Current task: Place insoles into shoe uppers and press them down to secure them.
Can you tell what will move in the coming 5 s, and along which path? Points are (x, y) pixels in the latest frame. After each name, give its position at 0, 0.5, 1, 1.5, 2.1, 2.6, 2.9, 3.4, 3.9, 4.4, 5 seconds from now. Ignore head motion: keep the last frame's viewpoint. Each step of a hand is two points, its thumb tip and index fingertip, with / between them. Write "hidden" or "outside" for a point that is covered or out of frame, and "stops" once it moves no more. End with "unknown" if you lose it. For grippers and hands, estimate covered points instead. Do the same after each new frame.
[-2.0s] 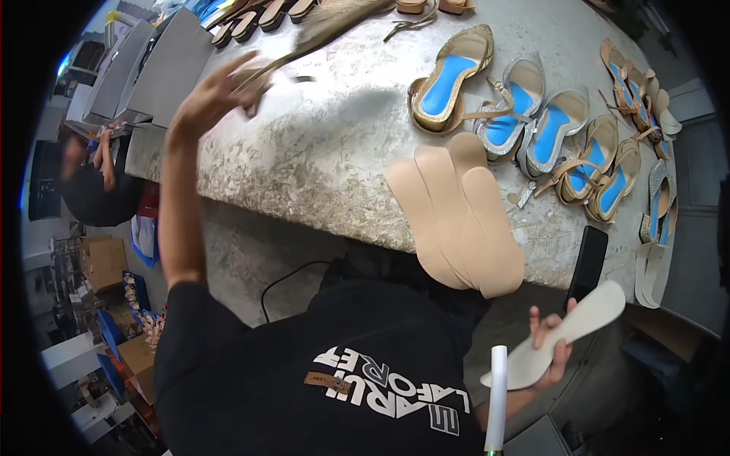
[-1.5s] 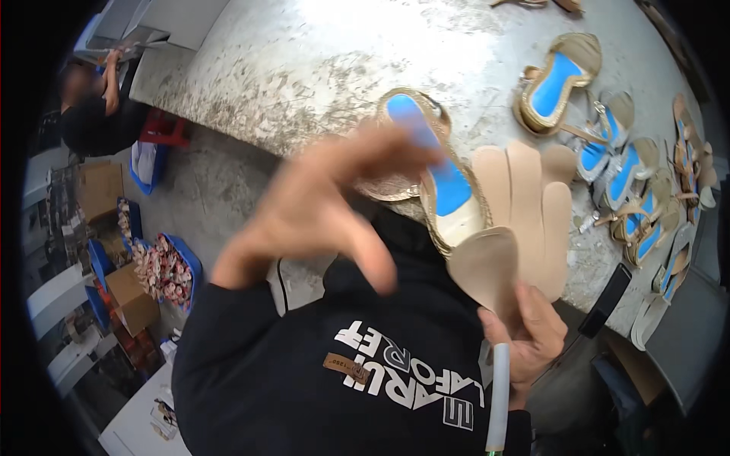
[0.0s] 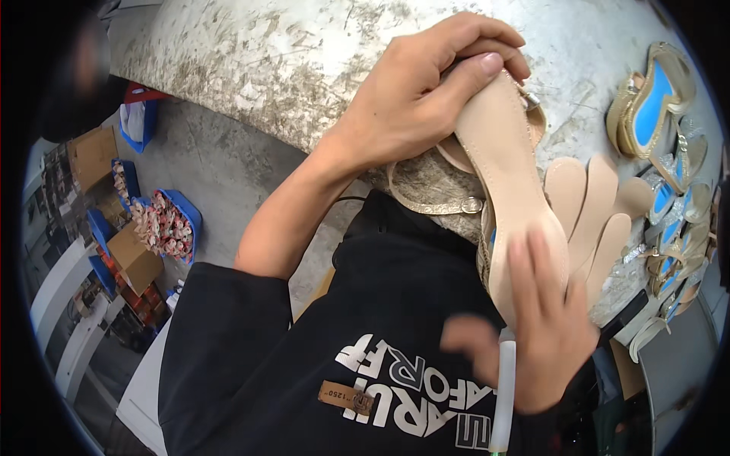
gold pointed ankle-strap shoe: (493, 217) (492, 226) (506, 115) (550, 84) (501, 47) (618, 83) hidden hidden hidden hidden hidden
beige insole: (513, 194) (508, 186) (509, 113) (500, 60) (485, 42) (578, 99) hidden hidden hidden hidden hidden
beige insole: (607, 256) (607, 256) (607, 256) (607, 256) (607, 256) (607, 256) (607, 256) (607, 256) (582, 238) (589, 231) (598, 286)
beige insole: (631, 199) (631, 199) (631, 199) (631, 199) (631, 199) (631, 199) (631, 199) (631, 199) (631, 199) (633, 203) (598, 314)
left hand: (498, 61)/(519, 46) (503, 94)/(526, 55) (386, 96)/(405, 86) (454, 42)/(510, 44) outside unknown
right hand: (457, 317)/(520, 248) (441, 262)/(511, 200) (476, 228)/(496, 181) (422, 143)/(490, 82) (386, 119)/(474, 50) (423, 258)/(536, 141) unknown

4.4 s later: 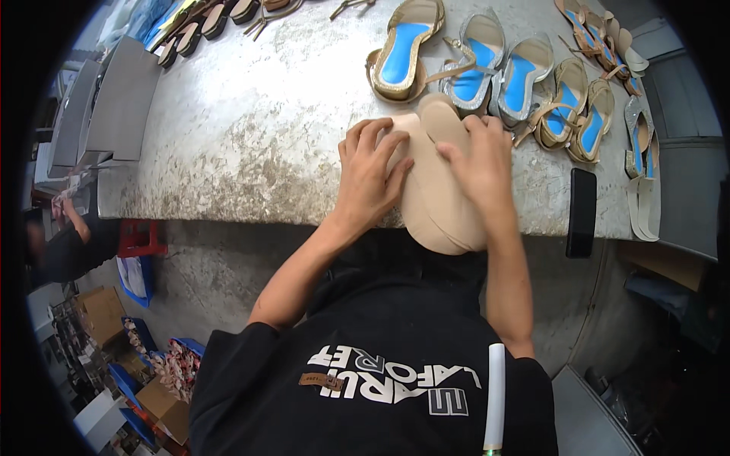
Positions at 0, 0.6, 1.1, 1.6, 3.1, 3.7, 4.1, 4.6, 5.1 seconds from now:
gold woven ankle-strap shoe: (592, 123) (592, 123) (592, 123) (592, 123) (595, 110) (367, 194) (316, 169) (315, 175) (326, 180)
beige insole: (428, 182) (428, 182) (415, 175) (440, 177) (577, 289) (502, 214) (415, 232) (354, 171) (348, 166)
beige insole: (462, 171) (525, 206) (525, 189) stops
beige insole: (440, 116) (521, 216) (520, 220) (520, 220) (520, 220) hidden hidden hidden hidden
left hand: (406, 162)/(406, 137) (395, 155)/(386, 103) (392, 155)/(392, 111) (423, 210)/(437, 200) (595, 148)/(589, 111) (320, 181)/(377, 151) (304, 177)/(322, 163) (253, 116)/(313, 94) (318, 123)/(322, 109)
right hand: (452, 141)/(470, 127) (516, 181)/(523, 162) (417, 190)/(428, 178) (446, 146)/(438, 151) (569, 303)/(582, 270) (491, 281)/(514, 236) (447, 282)/(440, 244) (379, 201)/(361, 155) (376, 203)/(353, 170)

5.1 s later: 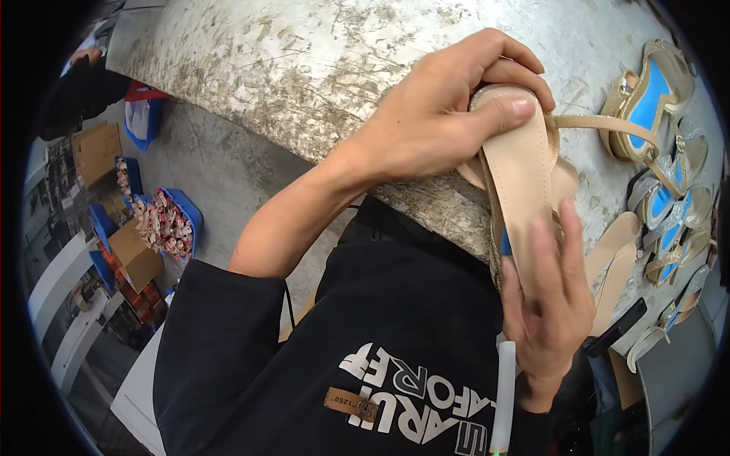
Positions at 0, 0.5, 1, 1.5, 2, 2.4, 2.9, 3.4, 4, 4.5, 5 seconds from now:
gold woven ankle-strap shoe: (502, 217) (498, 209) (448, 146) (445, 96) (461, 83) (440, 26) (657, 55) hidden hidden hidden hidden
gold pointed ankle-strap shoe: (648, 100) (648, 100) (648, 100) (648, 100) (648, 100) (648, 100) (648, 100) (648, 100) (648, 100) (648, 100) (678, 94)
beige insole: (525, 194) (518, 168) (452, 138) (461, 81) (473, 69) (446, 33) (596, 122) hidden hidden hidden hidden
beige insole: (616, 283) (616, 283) (616, 283) (616, 283) (616, 283) (616, 283) (616, 283) (616, 283) (601, 273) (556, 455) (579, 347)
left hand: (528, 101)/(534, 75) (524, 85)/(540, 67) (425, 259)/(413, 206) outside (426, 51)/(496, 25) outside unknown
right hand: (518, 255)/(531, 213) (442, 253)/(519, 172) (428, 304)/(478, 263) (429, 202)/(457, 128) (373, 195)/(440, 109) (373, 90)/(419, 41) (446, 308)/(580, 207) unknown

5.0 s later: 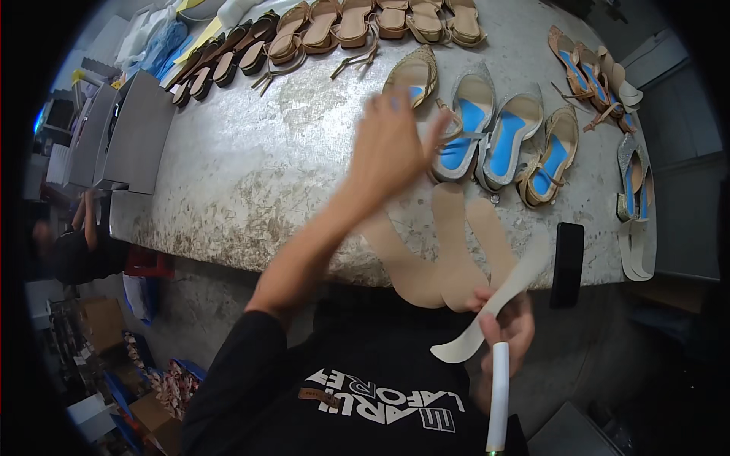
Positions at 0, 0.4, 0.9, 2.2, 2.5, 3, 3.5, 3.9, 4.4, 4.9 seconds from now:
gold pointed ankle-strap shoe: (408, 89) (327, 124) (310, 231) (332, 246) (337, 248) (305, 216) (320, 193) (314, 176) (318, 165) (294, 155)
beige insole: (500, 299) (525, 315) (357, 294) (303, 225) (311, 230) (301, 212) (307, 175) (317, 177) (319, 174) (289, 159)
left hand: (443, 117)/(403, 79) (276, 145)/(314, 116) (336, 273)/(340, 256) (315, 177)/(326, 159) (311, 178)/(323, 160) (326, 283)/(307, 256) (313, 190)/(333, 175) (298, 192)/(335, 165) (298, 187)/(333, 161) (278, 116)/(283, 97)
right hand: (483, 316)/(497, 287) (515, 332)/(529, 282) (407, 325)/(398, 299) (327, 338)/(367, 287) (316, 302)/(339, 248) (341, 296)/(347, 257) (306, 271)/(323, 209) (296, 257)/(318, 193) (284, 229)/(311, 179) (277, 231)/(286, 155)

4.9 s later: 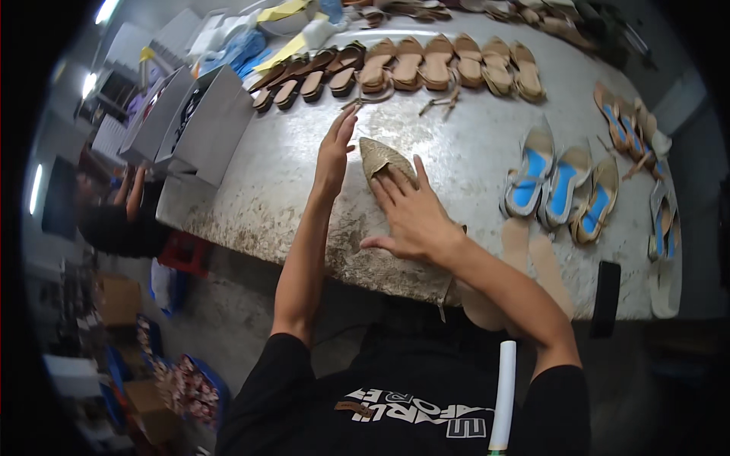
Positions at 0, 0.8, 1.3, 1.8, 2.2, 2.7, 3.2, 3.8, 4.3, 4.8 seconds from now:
gold pointed ankle-strap shoe: (394, 177) (417, 198) (569, 63) hidden hidden hidden (555, 83) stops
gold woven ankle-strap shoe: (595, 203) (595, 203) (595, 203) (595, 203) (595, 203) (595, 203) (595, 203) (577, 208) (435, 234) (436, 234)
beige insole: (394, 179) (416, 188) (569, 62) hidden hidden hidden hidden (602, 109) hidden hidden
beige insole: (464, 265) (464, 265) (464, 265) (464, 265) (466, 281) (465, 279) (480, 288) stops
beige insole: (516, 249) (516, 249) (516, 249) (516, 249) (514, 267) (515, 279) (602, 330) (589, 367) (525, 310) (511, 287)
left hand: (373, 141)/(377, 125) (410, 158)/(411, 152) (483, 106)/(481, 98) (440, 242)/(450, 227) (467, 288)/(485, 275) (468, 287)/(480, 275) (615, 329)/(634, 300) (555, 241)/(574, 216) (354, 177)/(328, 175) (399, 194)/(406, 181)
right hand: (361, 245)/(377, 178) (370, 234)/(401, 196) (572, 91)/(573, 80) (550, 229)/(559, 218) (515, 285)/(528, 277) (516, 287)/(525, 277) (554, 359)/(569, 351) (582, 381)/(591, 348) (524, 342)/(531, 301) (512, 331)/(518, 292)

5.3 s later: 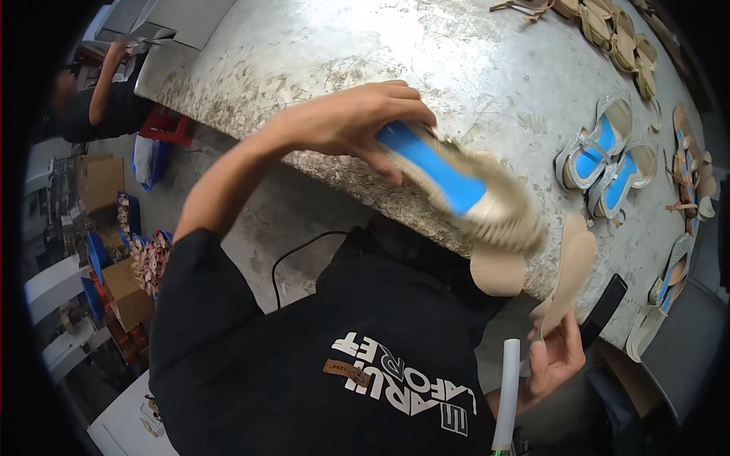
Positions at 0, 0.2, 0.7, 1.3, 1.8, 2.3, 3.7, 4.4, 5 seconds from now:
gold woven ankle-strap shoe: (456, 185) (447, 211) (438, 202) (434, 202) (446, 215) (440, 191) (453, 129) (444, 92) (544, 94)
beige insole: (565, 285) (491, 281) (445, 196) (438, 182) (425, 188) (442, 190) (457, 105) (448, 92) (559, 116)
left hand: (391, 182)/(430, 125) (410, 197)/(473, 153) (407, 64)/(474, 107) (422, 99)/(464, 101) (444, 132)/(465, 119) (362, 116)/(386, 89) (439, 63)/(469, 54) (450, 33)/(462, 9) outside/(583, 13)
right hand: (532, 347)/(565, 299) (484, 338)/(511, 294) (465, 263)/(472, 214) (459, 247)/(465, 198) (430, 317)/(466, 266) (453, 303)/(505, 263) (389, 170)/(446, 123) (387, 113)/(435, 79) (489, 95)/(530, 65)

